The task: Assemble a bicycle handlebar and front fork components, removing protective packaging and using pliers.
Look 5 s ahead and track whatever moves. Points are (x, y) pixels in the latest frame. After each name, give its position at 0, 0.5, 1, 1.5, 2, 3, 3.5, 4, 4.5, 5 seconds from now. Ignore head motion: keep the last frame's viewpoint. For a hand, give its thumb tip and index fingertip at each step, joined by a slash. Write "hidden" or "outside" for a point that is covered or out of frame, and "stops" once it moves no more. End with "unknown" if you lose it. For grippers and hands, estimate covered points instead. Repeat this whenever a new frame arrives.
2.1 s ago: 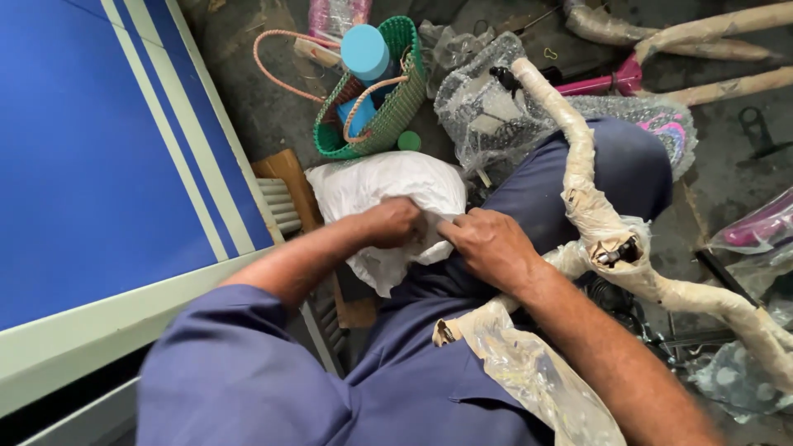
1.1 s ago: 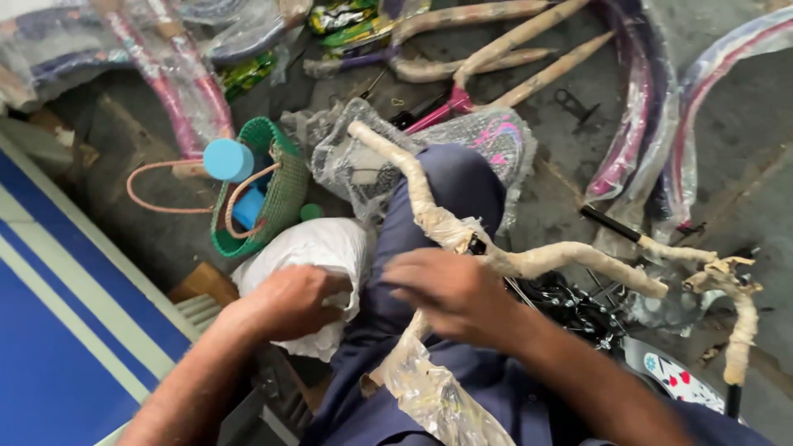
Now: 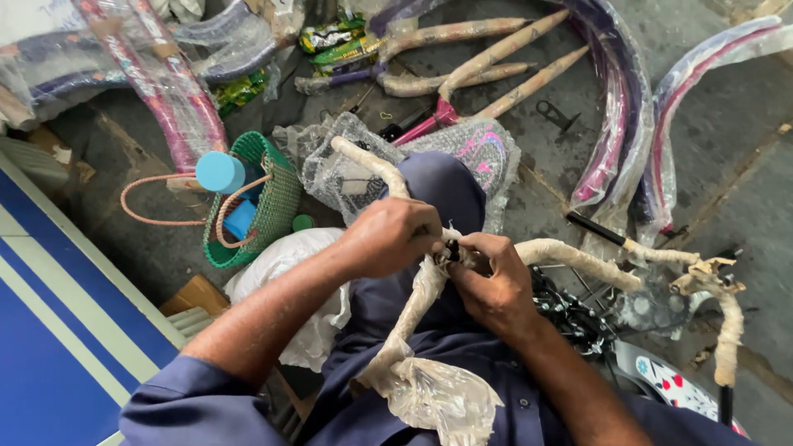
paper-wrapped handlebar: (449, 251) (449, 251) (450, 250) (450, 251) (447, 251) (454, 246) (456, 244) (532, 251) (730, 285) (699, 296)
left hand: (438, 246)/(431, 239) (443, 263)/(417, 248) (442, 252)/(449, 236) (430, 242)/(453, 241) (405, 240)/(427, 234) (432, 247)/(455, 225) (438, 238)/(448, 228) (504, 281)/(534, 232) (665, 292)/(721, 262) (650, 299)/(696, 287)
right hand: (452, 269)/(450, 261) (451, 271)/(450, 260) (452, 272)/(449, 261) (449, 273)/(450, 262) (454, 272)/(453, 257) (482, 237)/(475, 229) (456, 266)/(463, 232) (539, 279)/(554, 241) (767, 324)/outside outside/(706, 261)

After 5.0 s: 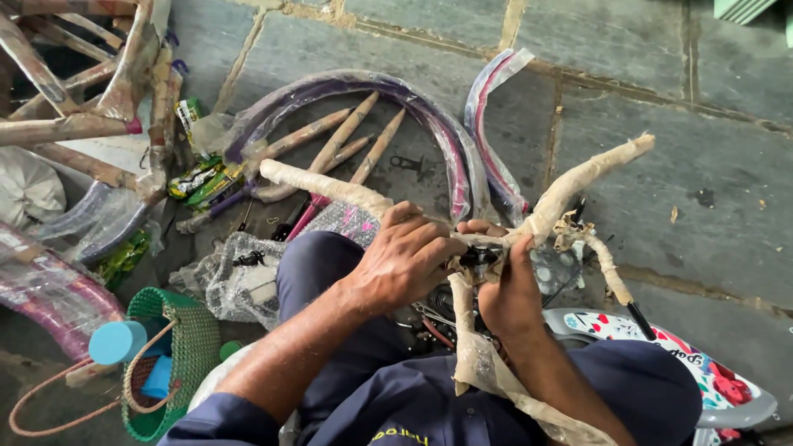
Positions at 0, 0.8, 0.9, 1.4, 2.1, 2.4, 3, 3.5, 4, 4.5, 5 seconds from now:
paper-wrapped handlebar: (477, 251) (472, 248) (471, 247) (463, 240) (412, 214) (408, 209) (421, 213) (424, 216) (430, 221) (414, 219) (418, 220)
red-handled pliers: (436, 330) (436, 330) (436, 330) hidden hidden hidden (452, 348) (544, 241) (448, 290) (447, 281) (521, 256)
silver wrench: hidden hidden hidden hidden (449, 264) (441, 268) (414, 279) (371, 298) stops
left hand: (452, 269)/(460, 246) (448, 266)/(454, 246) (449, 265)/(455, 245) (430, 265)/(402, 217) (396, 193)/(423, 202) (389, 194)/(419, 200) (387, 206)/(423, 196) (402, 200)/(425, 201) (411, 207)/(430, 203) (388, 199)/(420, 207) (390, 202)/(417, 204)
right hand: (534, 239)/(478, 226) (530, 237)/(472, 220) (531, 237)/(472, 219) (516, 227)/(463, 214) (438, 293)/(445, 296) (418, 326)/(423, 307) (450, 305)/(450, 301) (518, 269)/(526, 247) (505, 300)/(462, 291) (481, 283)/(446, 300) (542, 286)/(513, 279)

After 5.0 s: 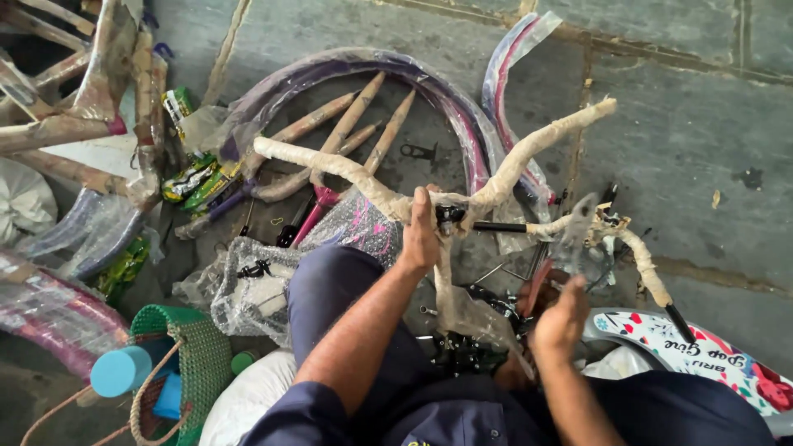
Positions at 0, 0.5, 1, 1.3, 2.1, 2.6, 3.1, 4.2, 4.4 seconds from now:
paper-wrapped handlebar: (447, 211) (446, 210) (449, 216) (449, 212) (438, 231) (441, 231) (444, 230) (431, 237) (433, 233)
red-handled pliers: (564, 248) (509, 249) (507, 256) (580, 230) (471, 267) stops
silver wrench: (425, 337) (425, 337) (425, 337) (425, 337) (425, 337) (443, 223) (433, 177) (378, 172) (388, 163)
left hand: (418, 193)/(445, 192) (416, 191)/(446, 193) (423, 201)/(439, 194) (425, 193)/(450, 201) (451, 255)/(419, 231) (444, 250)/(421, 231) (445, 253)/(426, 232) (437, 258)/(416, 236) (436, 256)/(413, 236)
right hand: (587, 279)/(551, 270) (544, 292)/(492, 295) (537, 285)/(488, 291) (592, 272)/(547, 259) (442, 323)/(442, 318) (440, 312)/(440, 306) (476, 250)/(479, 248) (459, 250)/(469, 253) (459, 258)/(482, 263)

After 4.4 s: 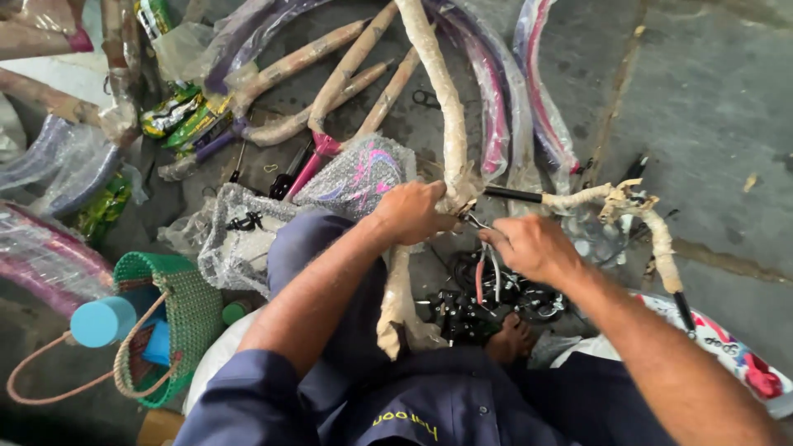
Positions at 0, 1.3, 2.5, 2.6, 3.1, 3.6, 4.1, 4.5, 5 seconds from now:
paper-wrapped handlebar: (457, 201) (465, 196) (455, 194) (454, 192) (460, 199) (450, 195) (464, 193) (445, 197) (472, 154)
silver wrench: (482, 225) (487, 217) (469, 222) (466, 219) (479, 218) (454, 222) (475, 209) (458, 229) (439, 266)
left hand: (458, 227)/(434, 201) (469, 222)/(445, 201) (460, 221)/(441, 194) (460, 217)/(435, 195) (465, 225)/(442, 201) (449, 218)/(435, 191) (466, 219)/(444, 193) (443, 221)/(436, 198) (483, 184)/(442, 178)
right hand: (484, 232)/(509, 239) (491, 218)/(513, 223) (473, 228)/(482, 234) (468, 230)/(473, 232) (492, 224)/(514, 228) (463, 226)/(459, 230) (491, 221)/(511, 225) (467, 230)/(481, 239) (452, 272)/(457, 266)

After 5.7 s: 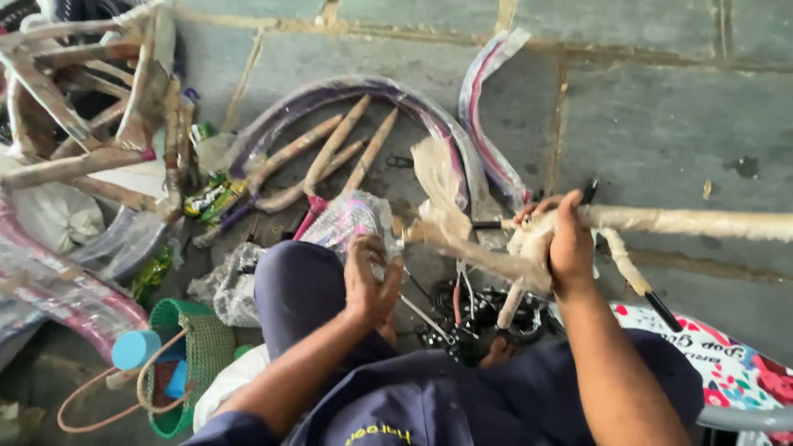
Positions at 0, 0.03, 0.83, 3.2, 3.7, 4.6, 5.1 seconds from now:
paper-wrapped handlebar: (540, 233) (540, 233) (529, 246) hidden hidden (549, 266) (551, 251)
loose clear plastic wrapper: (440, 183) (440, 183) (476, 255) (246, 437) hidden hidden hidden
white sack: (229, 384) (229, 384) hidden (237, 430) (249, 421) (261, 414) (261, 414)
left hand: (405, 258)/(396, 247) (399, 261)/(385, 248) (450, 251)/(460, 243) outside (284, 386)/(283, 385) (383, 327)/(376, 276) (452, 281)/(448, 271)
right hand: (578, 197)/(540, 211) (578, 196)/(542, 211) (539, 218)/(525, 227) unknown

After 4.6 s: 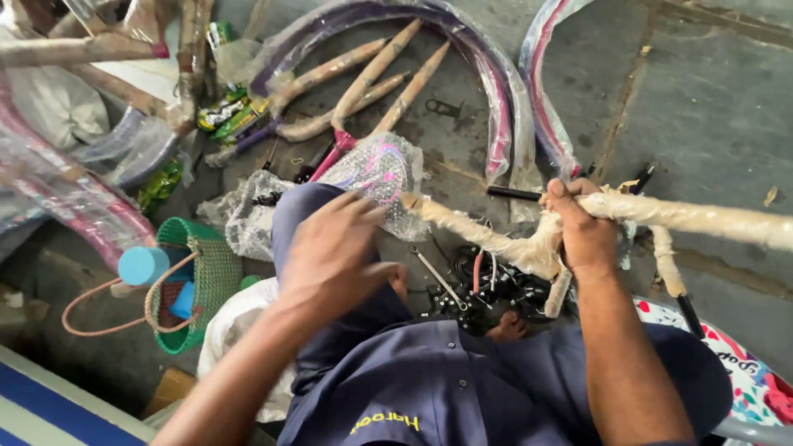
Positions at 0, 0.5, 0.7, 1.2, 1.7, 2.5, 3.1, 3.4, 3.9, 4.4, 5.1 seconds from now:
paper-wrapped handlebar: (558, 221) (564, 205) (546, 207) (576, 182) (558, 191) (592, 188) (591, 190) (577, 186) (567, 181) (616, 174) (591, 149)
torn piece of brown wrapping paper: hidden hidden hidden hidden hidden hidden hidden hidden (451, 235) (517, 222) (540, 239)
left hand: (379, 270)/(376, 215) (453, 227)/(450, 216) (466, 253)/(457, 240) (523, 260)/(519, 215) (502, 255)/(486, 234) (515, 216)/(525, 206) (533, 252)/(541, 214) (516, 236)/(530, 224) (534, 213)/(526, 209) (524, 218)/(537, 205) (522, 245)/(502, 248)
right hand: (554, 182)/(553, 200) (603, 189)/(562, 183) (566, 196)/(552, 184) (589, 154)/(578, 157) (568, 169)/(556, 163) (626, 141)/(590, 149) (621, 145)/(583, 155) (570, 191)/(578, 173) (566, 199)/(584, 196) (606, 195)/(630, 197) (560, 173)/(580, 178)

